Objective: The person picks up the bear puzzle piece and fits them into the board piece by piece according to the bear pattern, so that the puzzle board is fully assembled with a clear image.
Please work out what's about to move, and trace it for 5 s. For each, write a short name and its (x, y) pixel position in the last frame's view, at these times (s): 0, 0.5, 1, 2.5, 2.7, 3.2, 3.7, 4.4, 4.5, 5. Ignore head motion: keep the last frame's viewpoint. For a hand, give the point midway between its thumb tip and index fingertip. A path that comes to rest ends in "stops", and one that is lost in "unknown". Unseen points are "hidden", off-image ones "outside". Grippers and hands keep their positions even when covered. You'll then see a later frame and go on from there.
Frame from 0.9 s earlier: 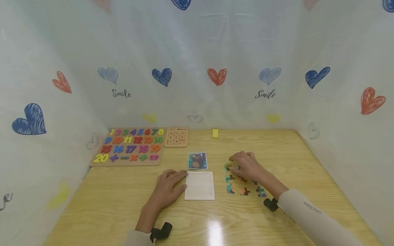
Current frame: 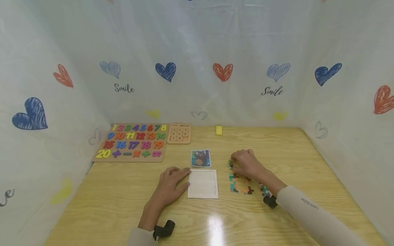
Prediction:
green corner puzzle piece: (231, 164) (228, 164) (223, 166) (206, 172) (204, 172) (201, 174) (199, 175) (195, 175) stops
right hand: (232, 165) (228, 165) (223, 168) (206, 176) (204, 176) (202, 178) (200, 179) (196, 179) stops

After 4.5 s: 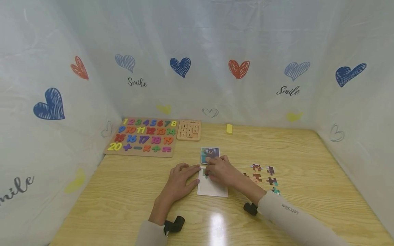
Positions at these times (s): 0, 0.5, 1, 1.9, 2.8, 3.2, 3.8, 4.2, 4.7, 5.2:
bear face puzzle piece: (257, 167) (257, 167) (257, 167) (258, 167) (257, 167) (256, 165) (249, 164) (243, 164) (238, 165) (233, 167)
right hand: (206, 176) (205, 176) (224, 172) (254, 170) (258, 170) (257, 168) (249, 167) (244, 169) (238, 170) (233, 170)

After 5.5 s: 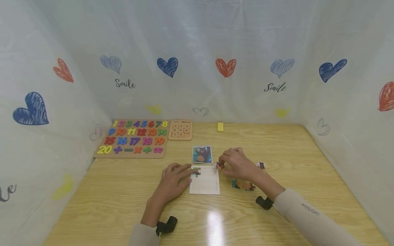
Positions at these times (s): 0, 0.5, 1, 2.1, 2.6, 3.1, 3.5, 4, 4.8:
bear face puzzle piece: (220, 165) (215, 166) (211, 167) (206, 169) stops
left hand: (191, 176) (191, 176) (191, 176) (191, 176) (191, 175) (192, 174) (198, 175) stops
right hand: (220, 169) (215, 170) (211, 170) (206, 172) (203, 173) (202, 174) (210, 171) (242, 168) (261, 166)

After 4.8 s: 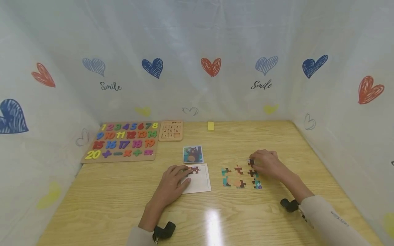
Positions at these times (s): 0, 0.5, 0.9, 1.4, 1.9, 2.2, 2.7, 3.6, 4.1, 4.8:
dark purple corner puzzle piece: (252, 162) (252, 162) (252, 160) (245, 158) (235, 158) (231, 158) (223, 160) (210, 162) (205, 164) (202, 166)
right hand: (250, 164) (251, 163) (252, 162) (246, 161) (235, 160) (230, 161) (222, 163) (209, 166) (205, 167) (202, 168)

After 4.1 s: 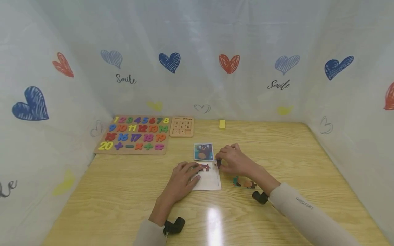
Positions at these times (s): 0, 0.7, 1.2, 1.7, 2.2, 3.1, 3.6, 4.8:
left hand: (199, 173) (199, 174) (199, 174) (199, 173) (199, 173) (199, 172) (199, 172) (211, 172)
right hand: (217, 165) (214, 167) (213, 168) (211, 168) (211, 169) (210, 170) (210, 171) (244, 171)

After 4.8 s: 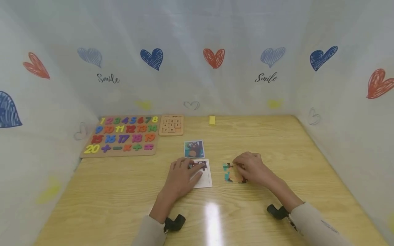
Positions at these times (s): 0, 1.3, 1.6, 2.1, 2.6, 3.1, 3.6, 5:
teal and brown edge puzzle piece: (227, 166) (227, 167) (227, 166) (226, 164) (222, 164) (219, 165) (213, 166) (200, 170)
left hand: (201, 170) (188, 171) (188, 173) stops
right hand: (234, 167) (227, 170) (228, 168) (227, 166) (223, 166) (219, 167) (213, 168) (200, 172)

